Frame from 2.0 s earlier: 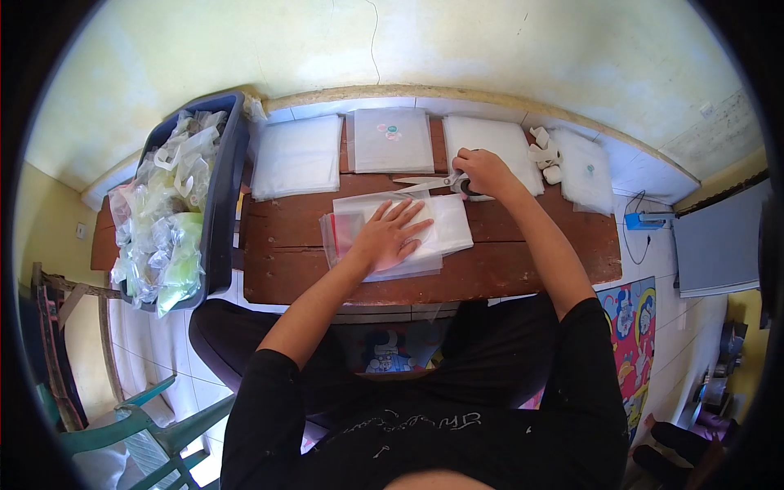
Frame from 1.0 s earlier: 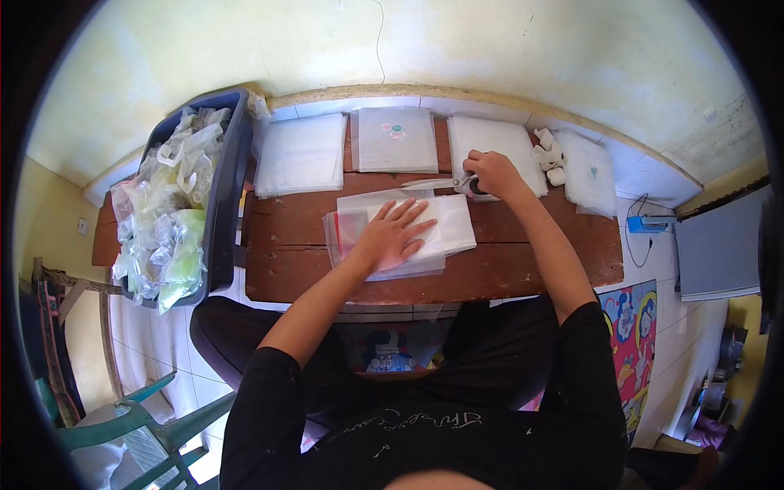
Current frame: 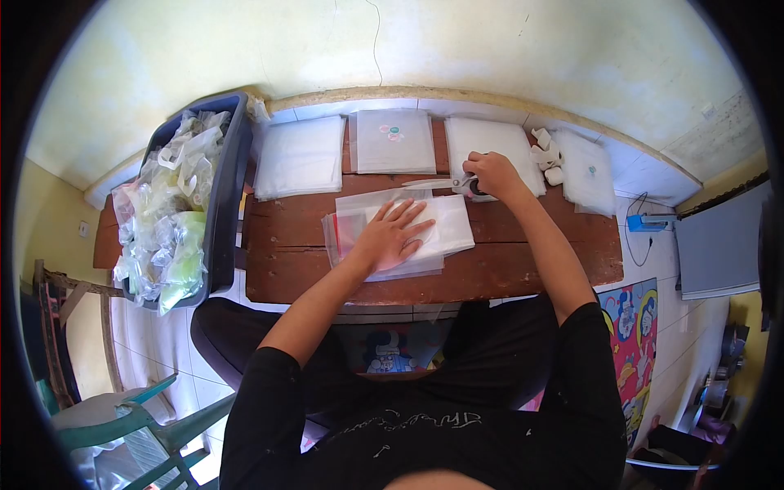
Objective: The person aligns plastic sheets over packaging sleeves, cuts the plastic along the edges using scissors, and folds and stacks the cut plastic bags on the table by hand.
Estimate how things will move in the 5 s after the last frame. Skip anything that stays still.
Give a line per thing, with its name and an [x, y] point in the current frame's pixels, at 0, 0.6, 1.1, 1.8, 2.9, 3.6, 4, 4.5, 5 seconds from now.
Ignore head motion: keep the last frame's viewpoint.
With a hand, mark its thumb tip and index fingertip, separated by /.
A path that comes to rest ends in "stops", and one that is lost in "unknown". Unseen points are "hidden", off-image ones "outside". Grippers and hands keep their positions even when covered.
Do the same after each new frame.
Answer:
black-handled scissors: [457, 184] [449, 182] [439, 180] [435, 179] [433, 178] [423, 176] [430, 177] [438, 182] [439, 184]
right hand: [478, 174]/[473, 173] [467, 171]/[462, 169] [456, 170]/[451, 168] [450, 176]/[448, 168] [447, 179]/[448, 167] [436, 176]/[434, 164] [444, 174]/[446, 166] [451, 183]/[452, 171] [463, 180]/[456, 172]

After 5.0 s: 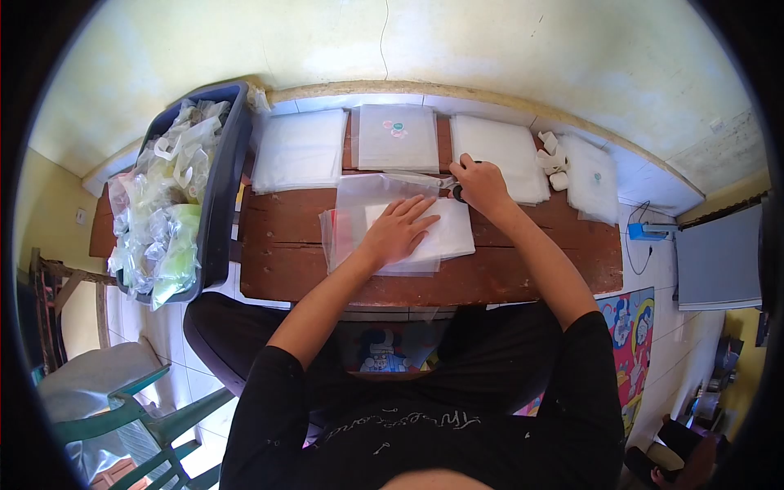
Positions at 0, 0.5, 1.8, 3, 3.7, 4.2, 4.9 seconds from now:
black-handled scissors: [442, 184] [436, 179] [453, 176] [462, 177] [503, 191] [473, 200] [437, 205]
right hand: [466, 181]/[460, 173] [452, 186]/[453, 168] [471, 175]/[467, 164] [485, 171]/[480, 166] [509, 212]/[516, 204] [477, 216]/[477, 220] [448, 218]/[430, 213]

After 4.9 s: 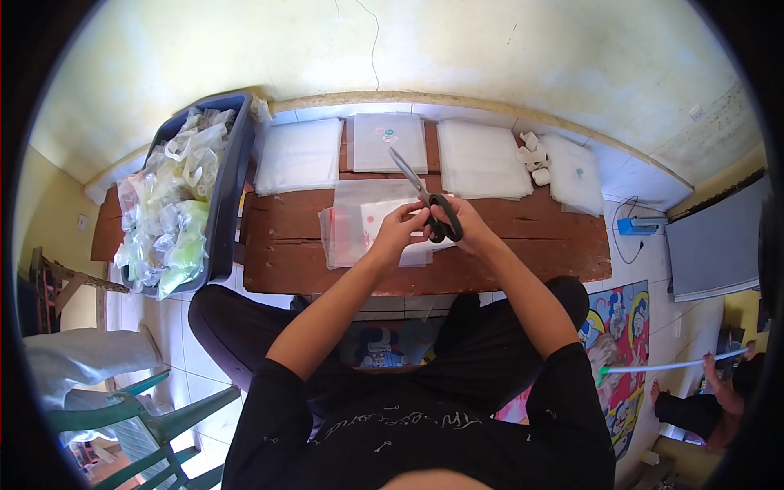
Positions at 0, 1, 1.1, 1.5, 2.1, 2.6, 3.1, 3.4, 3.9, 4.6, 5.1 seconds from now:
black-handled scissors: [425, 196] [402, 194] [401, 196] [412, 193] [416, 186] [456, 166] [457, 166] [455, 169] [466, 178] [474, 187] [473, 188]
left hand: [424, 207]/[426, 205] [410, 209]/[412, 204] [409, 213]/[412, 208] [420, 209]/[423, 205] [419, 199]/[423, 203] [414, 230]/[424, 209] [412, 229]/[429, 209] [409, 230]/[426, 214] [406, 230]/[426, 214] unknown
right hand: [434, 205]/[419, 203] [415, 223]/[419, 193] [418, 227]/[421, 197] [429, 219]/[427, 191] [438, 209]/[431, 183] [468, 197]/[468, 168] [463, 194]/[470, 171] [456, 200]/[469, 174] [475, 201]/[480, 175] [499, 204]/[486, 184] [498, 206]/[484, 185]

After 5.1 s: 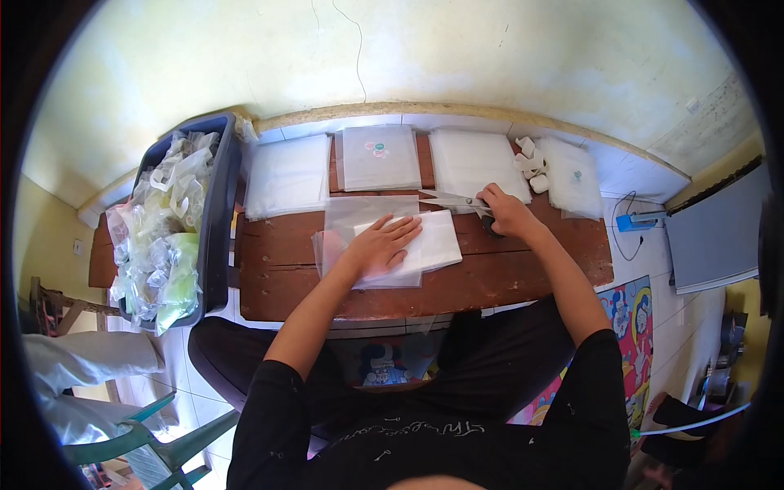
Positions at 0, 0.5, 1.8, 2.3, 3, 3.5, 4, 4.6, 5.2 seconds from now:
black-handled scissors: [469, 202] [454, 198] [433, 192] [428, 190] [429, 186] [438, 185] [438, 187] [460, 200] [453, 192]
right hand: [496, 219]/[481, 199] [482, 216]/[467, 195] [465, 201]/[449, 187] [460, 196]/[445, 184] [458, 188]/[443, 178] [466, 187]/[451, 179] [465, 188]/[449, 180] [481, 224]/[473, 195] [463, 212]/[466, 194]

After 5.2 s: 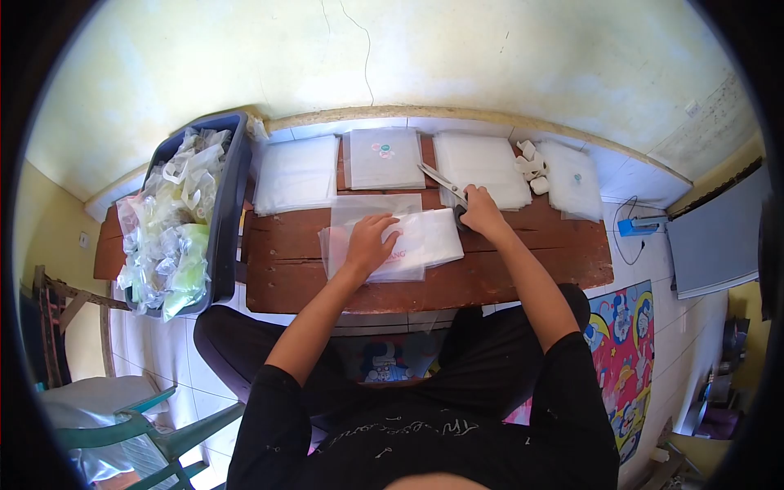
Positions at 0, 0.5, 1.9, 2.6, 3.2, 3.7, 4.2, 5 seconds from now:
clear plastic sheet: [377, 238] [377, 238] [367, 178] [368, 224] stops
left hand: [396, 235]/[396, 222] [370, 228]/[367, 212] [343, 176]/[344, 166] [362, 255]/[366, 251] [325, 230]/[315, 219] [336, 229]/[327, 225] [329, 227]/[321, 228] [343, 227]/[327, 206]
right hand: [464, 211]/[468, 194] [439, 213]/[445, 201] [398, 153]/[398, 148] [410, 241]/[418, 228] [410, 242]/[415, 226] [412, 234]/[420, 216] [410, 235]/[421, 216] [375, 243]/[378, 215]

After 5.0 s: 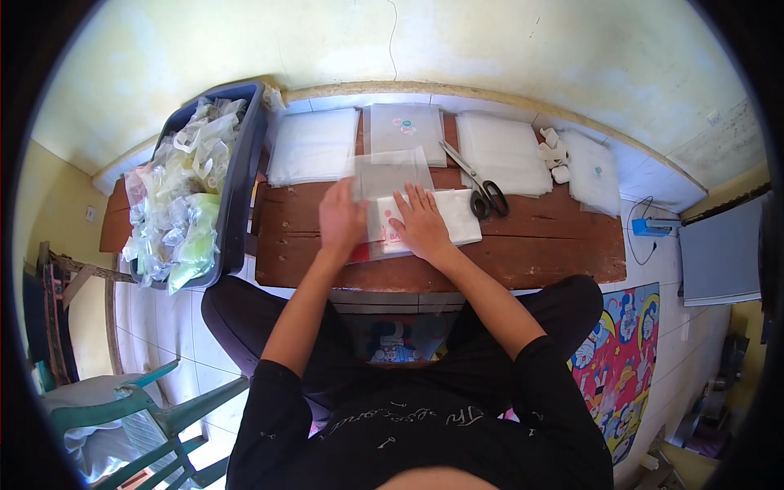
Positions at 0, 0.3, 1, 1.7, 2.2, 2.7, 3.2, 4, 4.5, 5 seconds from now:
left hand: [360, 202]/[345, 179] [386, 215]/[379, 190] [325, 187]/[328, 174] [387, 226]/[393, 214] [372, 212]/[376, 199] [402, 217]/[397, 192] [400, 217]/[396, 191] [397, 217]/[399, 193] [406, 218]/[409, 194] [415, 215]/[414, 195]
right hand: [392, 220]/[397, 191] [392, 219]/[398, 191] [393, 220]/[399, 190] [395, 220]/[400, 190] [397, 221]/[401, 191] [399, 221]/[403, 192] [400, 222]/[406, 190] [403, 222]/[408, 192] [413, 223]/[416, 197] [450, 206]/[453, 190]

